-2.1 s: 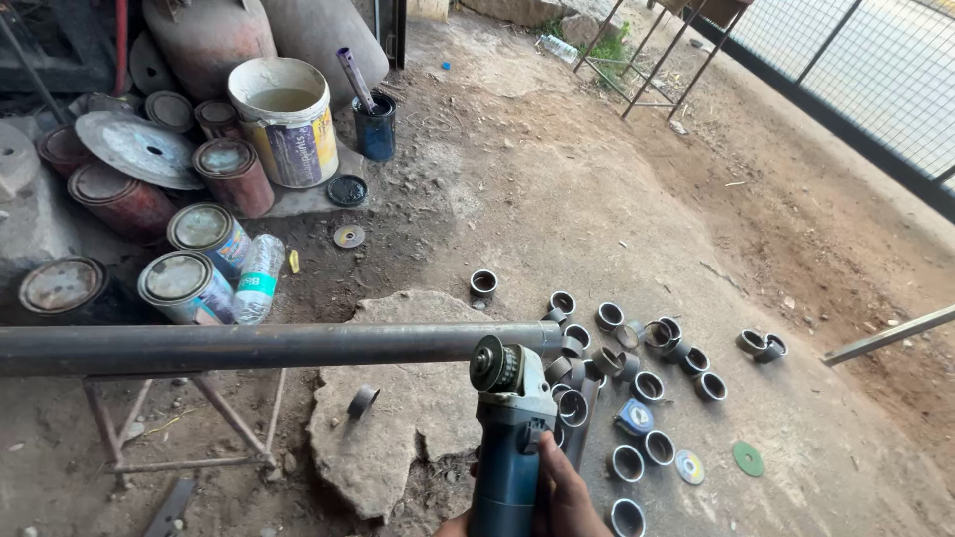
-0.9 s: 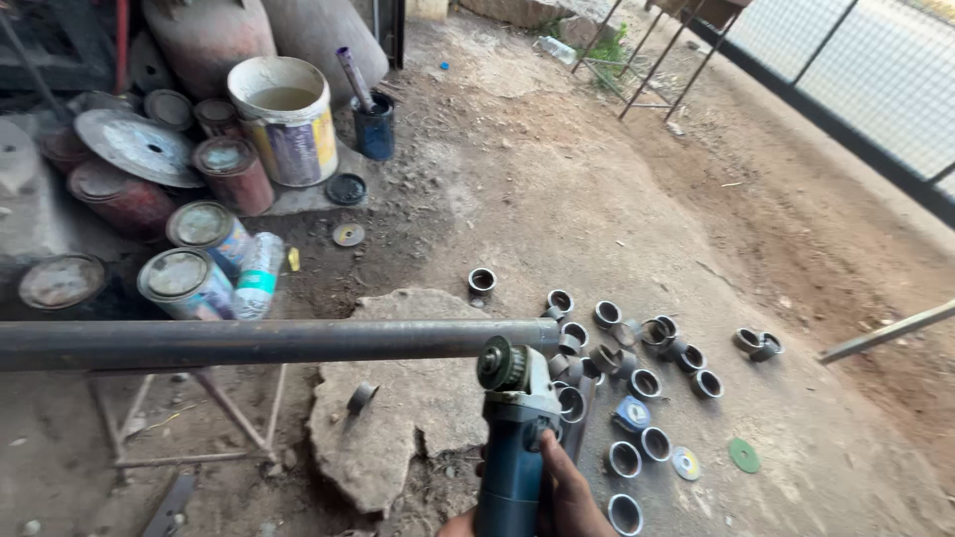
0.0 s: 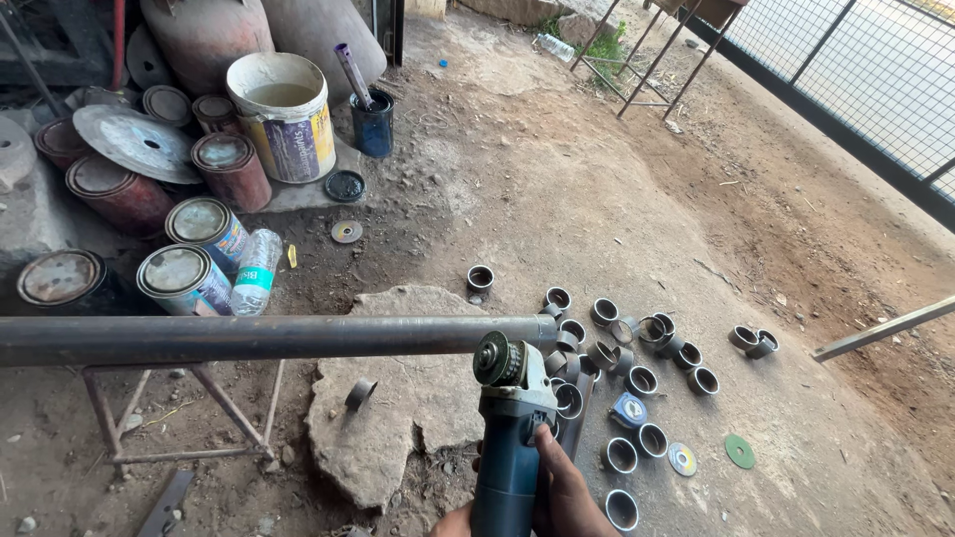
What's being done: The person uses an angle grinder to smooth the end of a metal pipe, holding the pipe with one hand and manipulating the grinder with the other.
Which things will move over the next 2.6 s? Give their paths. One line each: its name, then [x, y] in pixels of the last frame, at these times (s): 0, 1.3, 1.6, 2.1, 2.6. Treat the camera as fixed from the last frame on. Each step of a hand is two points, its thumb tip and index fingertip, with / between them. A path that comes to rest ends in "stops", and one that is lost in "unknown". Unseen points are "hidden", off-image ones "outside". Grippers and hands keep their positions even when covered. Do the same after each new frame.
left hand: [510, 529]/[511, 494] [511, 533]/[509, 497] outside/[507, 501] outside/[486, 510] outside/[479, 506]
right hand: [543, 427]/[494, 437] [546, 430]/[492, 439] [543, 432]/[492, 444] [537, 432]/[496, 437] [522, 430]/[487, 432]

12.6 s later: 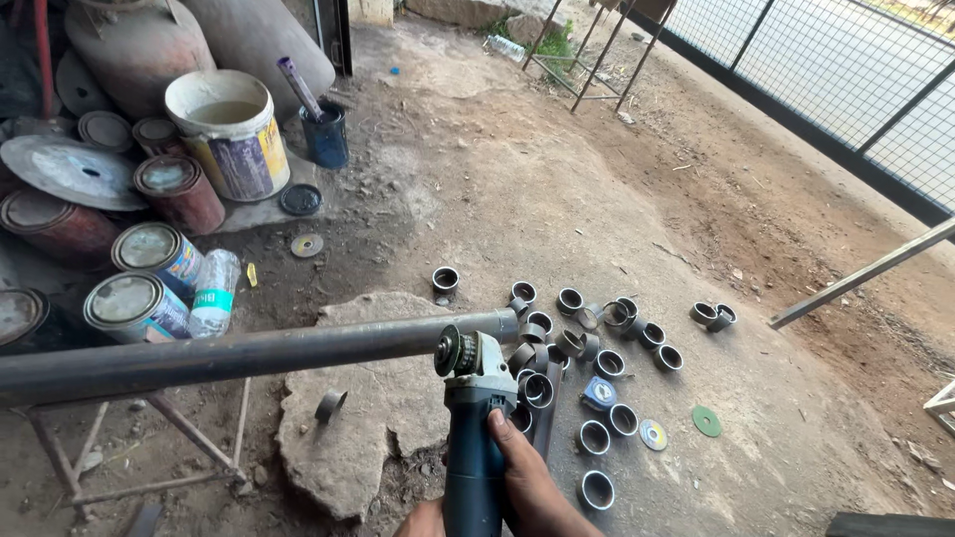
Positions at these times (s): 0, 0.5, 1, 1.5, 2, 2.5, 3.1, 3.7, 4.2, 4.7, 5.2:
right hand: [497, 411]/[462, 425] [498, 412]/[464, 429] [729, 351]/[735, 352] [677, 345]/[627, 328] [501, 410]/[461, 425] [502, 412]/[472, 412] [504, 417]/[467, 417] [507, 409]/[465, 421] [486, 418]/[449, 429] [502, 414]/[462, 427] [503, 411]/[461, 422]

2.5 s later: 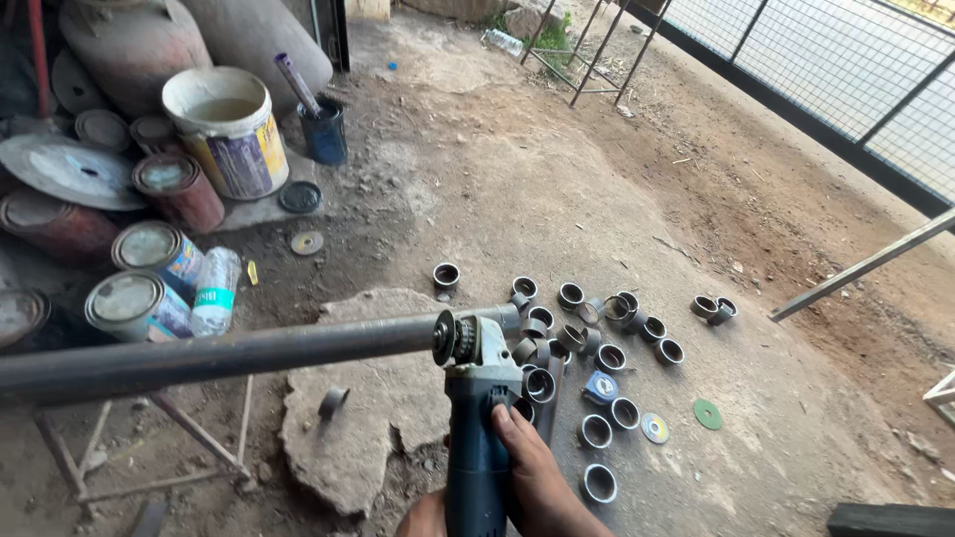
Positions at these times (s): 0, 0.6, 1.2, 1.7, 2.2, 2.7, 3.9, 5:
right hand: [502, 405]/[471, 405] [503, 409]/[466, 410] [506, 402]/[464, 414] [486, 411]/[449, 422] [501, 407]/[461, 420] stops

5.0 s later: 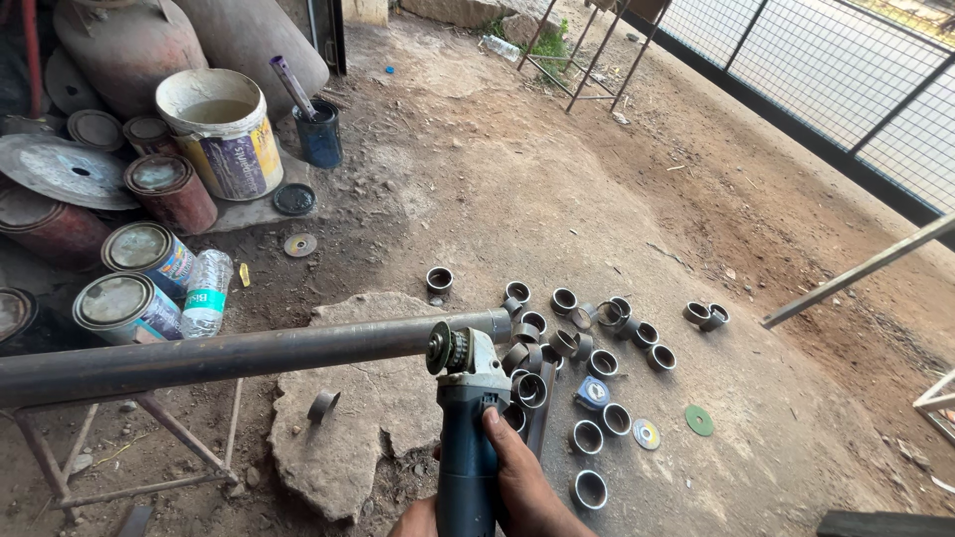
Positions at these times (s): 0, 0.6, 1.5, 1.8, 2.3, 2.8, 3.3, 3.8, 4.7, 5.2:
right hand: [494, 412]/[456, 425] [496, 418]/[457, 435] [498, 412]/[460, 425] [501, 407]/[463, 423] [498, 413]/[454, 435] [502, 411]/[455, 432] [497, 410]/[448, 431] [502, 409]/[453, 429] [502, 416]/[461, 424] [505, 421]/[456, 449]

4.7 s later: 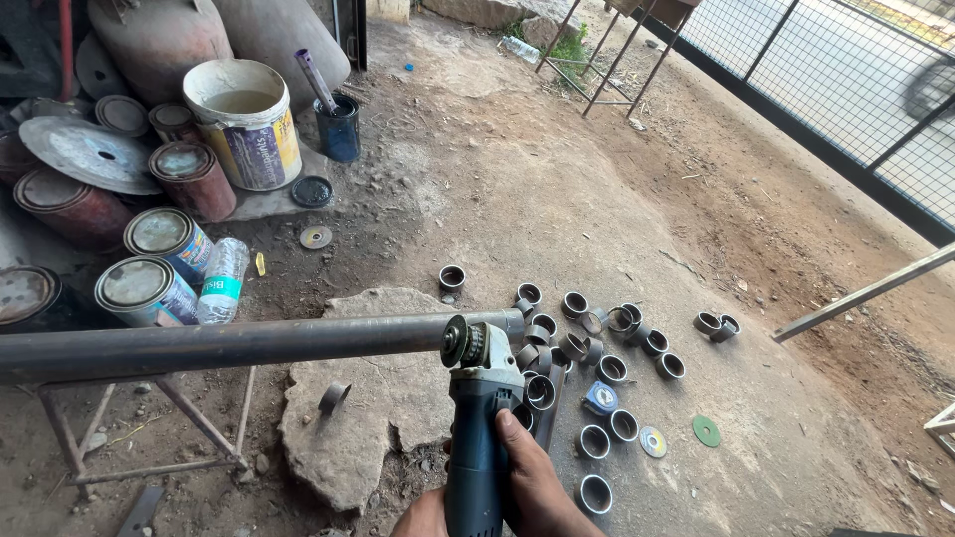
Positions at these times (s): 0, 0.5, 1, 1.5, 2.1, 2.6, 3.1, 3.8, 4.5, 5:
blue angle grinder: [480, 419] [479, 433] [485, 431] [568, 381] [551, 381] [547, 383] stops
right hand: [509, 412]/[468, 418] [511, 418]/[461, 442] [471, 429]/[473, 437] [548, 372]/[554, 372] [527, 370]/[539, 367] [524, 372]/[536, 370] stops

